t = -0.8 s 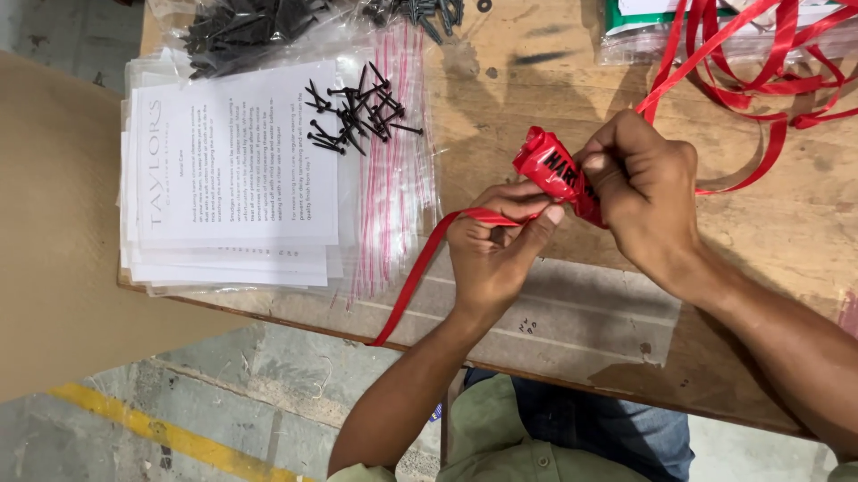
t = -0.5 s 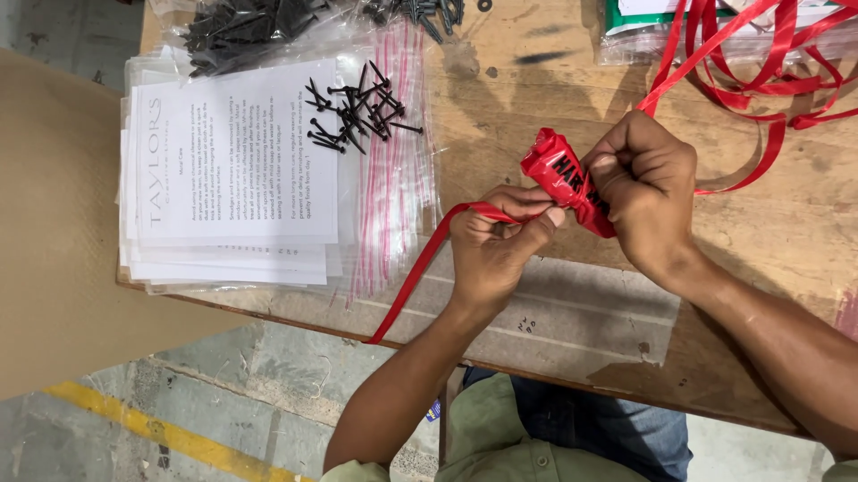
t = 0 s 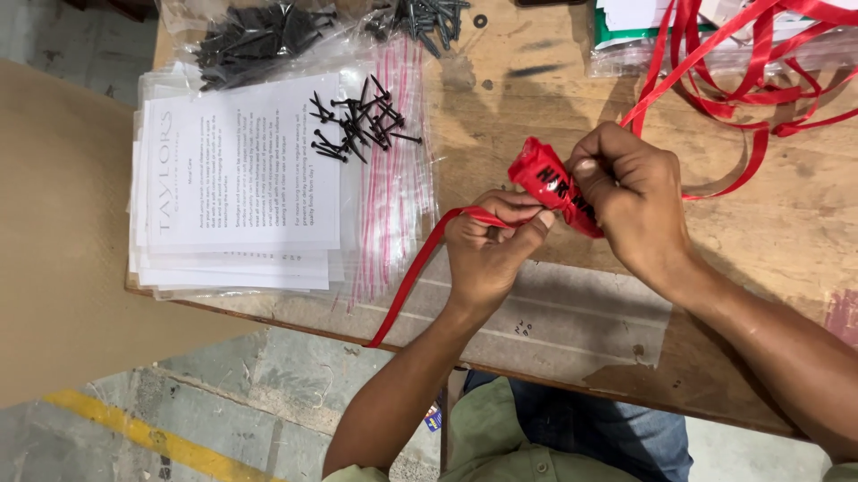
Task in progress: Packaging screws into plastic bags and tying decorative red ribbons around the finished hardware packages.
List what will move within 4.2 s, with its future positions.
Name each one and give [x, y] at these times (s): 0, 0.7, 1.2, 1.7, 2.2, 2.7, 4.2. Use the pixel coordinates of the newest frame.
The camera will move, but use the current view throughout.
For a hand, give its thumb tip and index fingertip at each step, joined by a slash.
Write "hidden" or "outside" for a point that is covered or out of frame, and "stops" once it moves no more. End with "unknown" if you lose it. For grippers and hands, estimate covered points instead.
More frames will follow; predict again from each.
red rolled hardware package: [559, 190] [525, 268] [535, 227] [513, 209] [513, 210] [512, 212] [505, 232]
cut length of red ribbon: [438, 234] [434, 230] [417, 229] [437, 255] [348, 364] [399, 363] [347, 353]
left hand: [545, 218]/[534, 221] [537, 234]/[538, 224] [525, 216]/[515, 201] [523, 329]/[520, 301] [497, 243]/[513, 214] [520, 233]/[527, 231] [512, 232]/[508, 225]
right hand: [584, 160]/[579, 170] [578, 284]/[551, 252] [557, 253]/[533, 237] [541, 231]/[525, 212] [531, 239]/[526, 221] [553, 224]/[543, 212] [535, 219]/[513, 207]

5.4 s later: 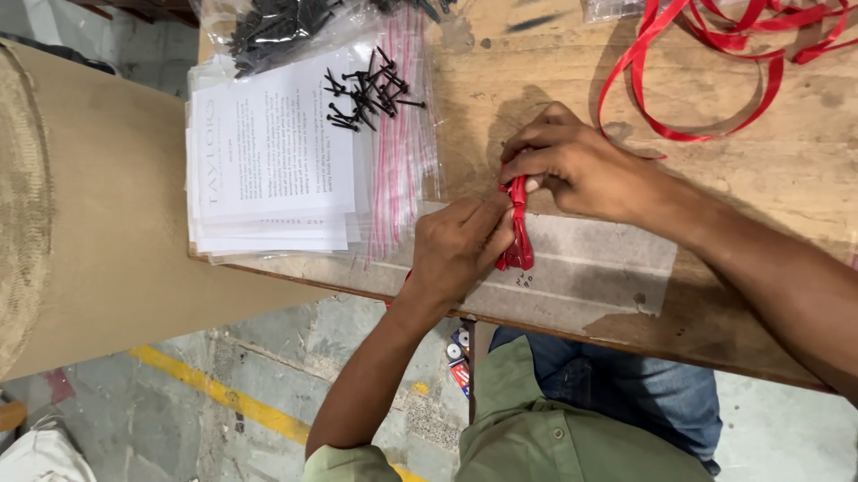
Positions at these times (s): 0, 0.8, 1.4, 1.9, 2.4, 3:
red rolled hardware package: [516, 225] [509, 220] [497, 215] [496, 215] [501, 213] [493, 213]
cut length of red ribbon: [408, 277] [427, 308] [369, 307] [369, 307] [370, 306] [445, 300]
left hand: [510, 218]/[507, 200] [512, 221]/[511, 224] [501, 219]/[504, 213] [499, 219]/[501, 216] [504, 215]/[508, 211] [501, 204]/[510, 202]
right hand: [542, 186]/[500, 177] outside outside outside [515, 137]/[502, 100] [511, 234]/[497, 212]

